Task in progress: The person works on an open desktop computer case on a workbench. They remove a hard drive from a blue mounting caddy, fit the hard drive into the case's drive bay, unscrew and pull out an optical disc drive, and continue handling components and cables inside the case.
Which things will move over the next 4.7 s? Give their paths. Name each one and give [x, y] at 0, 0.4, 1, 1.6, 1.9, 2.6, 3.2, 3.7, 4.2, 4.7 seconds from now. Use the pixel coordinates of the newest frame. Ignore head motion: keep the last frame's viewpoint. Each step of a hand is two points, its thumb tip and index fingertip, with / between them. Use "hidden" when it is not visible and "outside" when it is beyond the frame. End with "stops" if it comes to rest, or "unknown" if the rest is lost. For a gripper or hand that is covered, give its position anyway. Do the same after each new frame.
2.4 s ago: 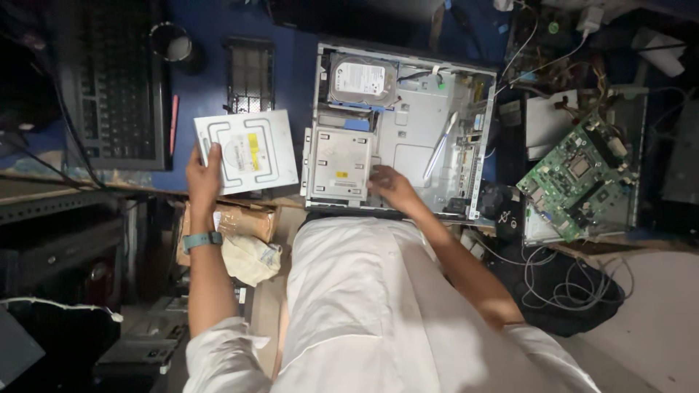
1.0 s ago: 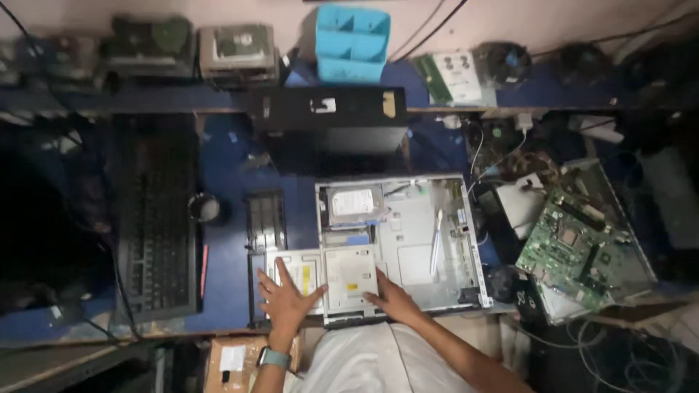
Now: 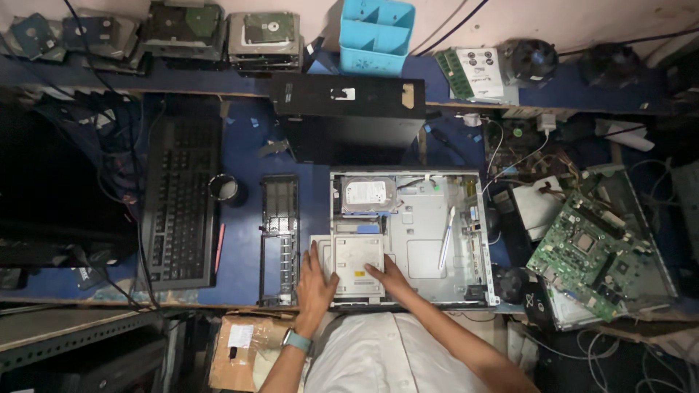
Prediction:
silver optical disc drive: [336, 265] [365, 265] [366, 264] [360, 276] stops
black plastic front bezel: [280, 240] [280, 240] [280, 240] [276, 242] [281, 244] [279, 249] [251, 269] [254, 259] [285, 256] [299, 256]
left hand: [336, 277]/[312, 243] [334, 268]/[320, 235] [341, 256]/[327, 237] [298, 254]/[252, 232] [291, 252]/[278, 241] [318, 246]/[311, 243] [322, 233]/[322, 237] [325, 238]/[329, 232] [345, 247]/[348, 242] [360, 246]/[357, 244]
right hand: [362, 262]/[367, 249] [380, 246]/[384, 245] [383, 241]/[387, 245] [385, 235]/[394, 242] [397, 239]/[410, 233] [345, 234]/[352, 218] [338, 214]/[351, 211] [353, 226]/[359, 224] [364, 228]/[366, 226] [364, 228]/[366, 227]

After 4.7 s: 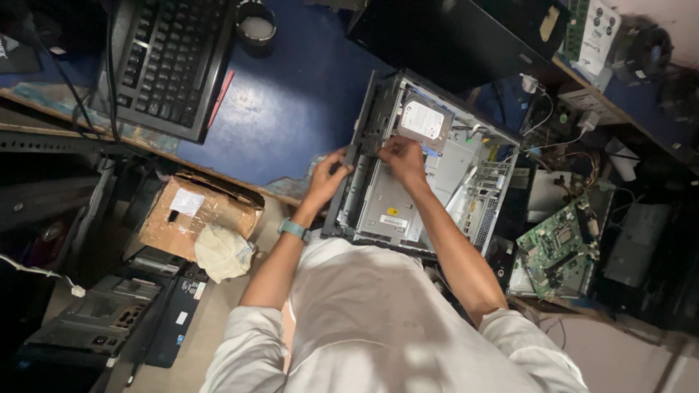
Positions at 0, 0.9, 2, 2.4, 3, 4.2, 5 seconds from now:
black plastic front bezel: [352, 153] [351, 151] [352, 155] [348, 154] [343, 153] [347, 139] [341, 133]
left hand: [355, 159]/[351, 155] [352, 159]/[343, 158] [352, 157]/[352, 138] [372, 170]/[342, 141] [363, 150]/[343, 110] [352, 180]/[340, 146] [349, 169]/[330, 132]
right hand: [372, 144]/[374, 143] [368, 143]/[373, 143] [351, 150]/[352, 137] [364, 123]/[368, 116] [375, 87]/[349, 65] [355, 170]/[358, 172] [321, 222]/[322, 209]

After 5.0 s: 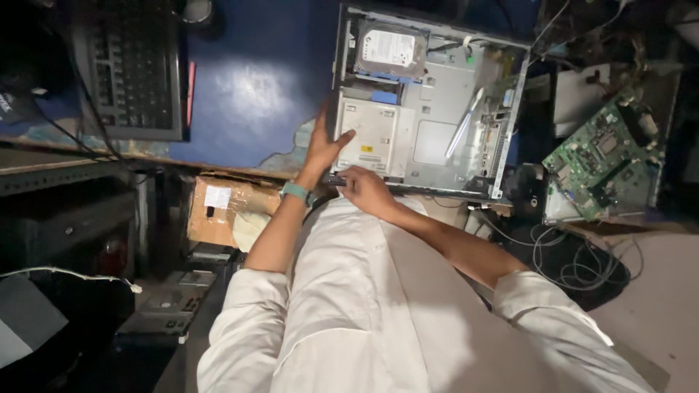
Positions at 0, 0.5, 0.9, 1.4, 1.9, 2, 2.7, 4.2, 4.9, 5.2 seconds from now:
black plastic front bezel: [333, 94] [331, 99] [331, 99] [333, 93] [335, 96] [334, 95] [337, 98] [328, 114] [323, 103] [332, 93]
left hand: [355, 129]/[328, 95] [293, 69]/[285, 41] [295, 75]/[290, 47] [342, 128]/[323, 102] [320, 116]/[331, 103] [322, 116]/[330, 101] [329, 118]/[321, 94] [364, 47]/outside [287, 40]/[284, 16] [324, 71]/[323, 52]
right hand: [341, 189]/[339, 176] [344, 195]/[343, 148] [344, 197]/[345, 152] [348, 185]/[349, 168] [342, 183]/[337, 172] [345, 183]/[339, 172] [359, 187]/[370, 145] [355, 211]/[355, 167] [348, 201]/[349, 158] [358, 195]/[358, 153]

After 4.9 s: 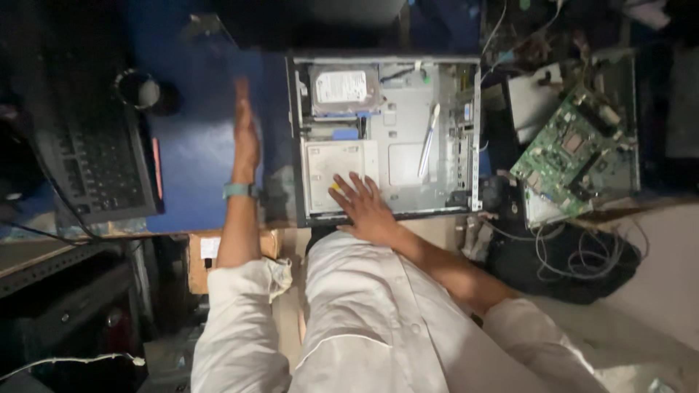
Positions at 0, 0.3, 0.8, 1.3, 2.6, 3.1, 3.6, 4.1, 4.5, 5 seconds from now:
silver optical disc drive: [340, 175] [340, 175] [340, 175] [346, 170] [334, 170] [330, 172] [324, 170] [345, 167] [343, 169] [339, 167]
left hand: [249, 92]/[244, 69] [291, 113]/[288, 94] [270, 133]/[269, 113] [335, 169]/[309, 140] [311, 173]/[279, 159] [313, 178]/[267, 171] [317, 181]/[279, 167] [318, 179]/[301, 161] [325, 181]/[296, 152] [325, 176]/[296, 148]
right hand: [340, 231]/[331, 189] [348, 222]/[339, 183] [354, 216]/[343, 174] [359, 169]/[385, 144] [355, 166]/[387, 143] [355, 171]/[384, 141] [351, 173]/[368, 145] [356, 162]/[380, 138] [357, 165]/[379, 142] [362, 206]/[375, 158]

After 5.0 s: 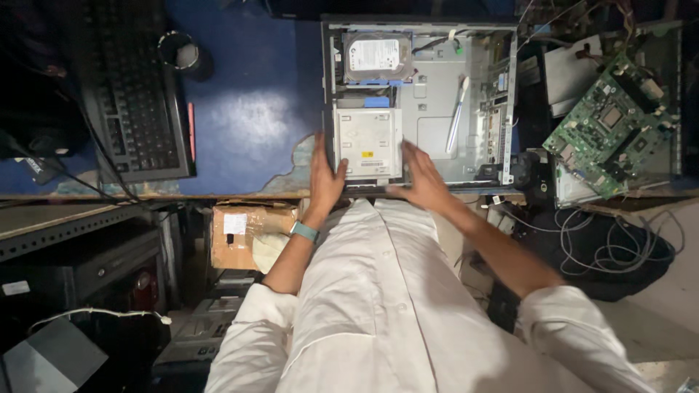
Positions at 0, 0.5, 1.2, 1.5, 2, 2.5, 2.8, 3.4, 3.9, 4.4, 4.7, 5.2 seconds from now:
silver optical disc drive: [365, 143] [363, 149] [363, 149] [360, 152] [364, 148] [374, 143] [384, 141] [385, 137] [376, 137] [365, 141] [361, 143] [322, 143]
left hand: [349, 155]/[321, 126] [319, 83]/[304, 55] [316, 93]/[312, 75] [337, 138]/[311, 123] [342, 133]/[317, 105] [337, 148]/[336, 133] [373, 158]/[348, 129] [373, 152]/[340, 133] [356, 139]/[340, 126] [343, 140]/[339, 136] [338, 142]/[332, 136] [299, 143]/[285, 122]
right hand: [383, 186]/[399, 138] [385, 95]/[388, 87] [385, 101]/[386, 100] [373, 141]/[382, 129] [374, 136]/[390, 120] [389, 125]/[408, 111] [397, 120]/[420, 107] [410, 117]/[419, 114] [401, 125]/[408, 121] [392, 135]/[412, 115] [388, 137]/[406, 118] [389, 139]/[402, 122]

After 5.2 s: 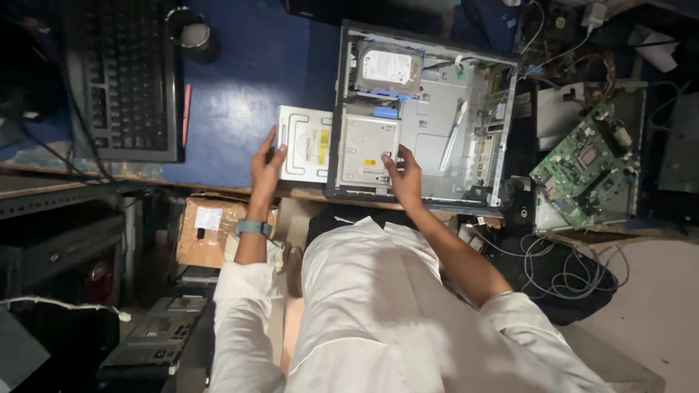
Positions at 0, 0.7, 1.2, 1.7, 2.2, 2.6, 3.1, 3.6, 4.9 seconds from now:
silver optical disc drive: [317, 145] [362, 150] [368, 152] [365, 151] [365, 150] [365, 153] [364, 155] [361, 160] [343, 164]
left hand: [290, 142]/[278, 119] [356, 169]/[319, 131] [347, 165]/[323, 134] [344, 162]/[323, 133] [344, 157]/[323, 133] [346, 161]/[323, 134] [342, 163]/[321, 139] [338, 168]/[318, 145] [352, 121]/[353, 119]
right hand: [380, 150]/[394, 136] [377, 146]/[401, 131] [378, 147]/[396, 134] [381, 127]/[373, 99] [380, 135]/[378, 102] [378, 123]/[375, 108] [378, 123]/[373, 108] [377, 115]/[376, 118] [363, 171]/[371, 155]

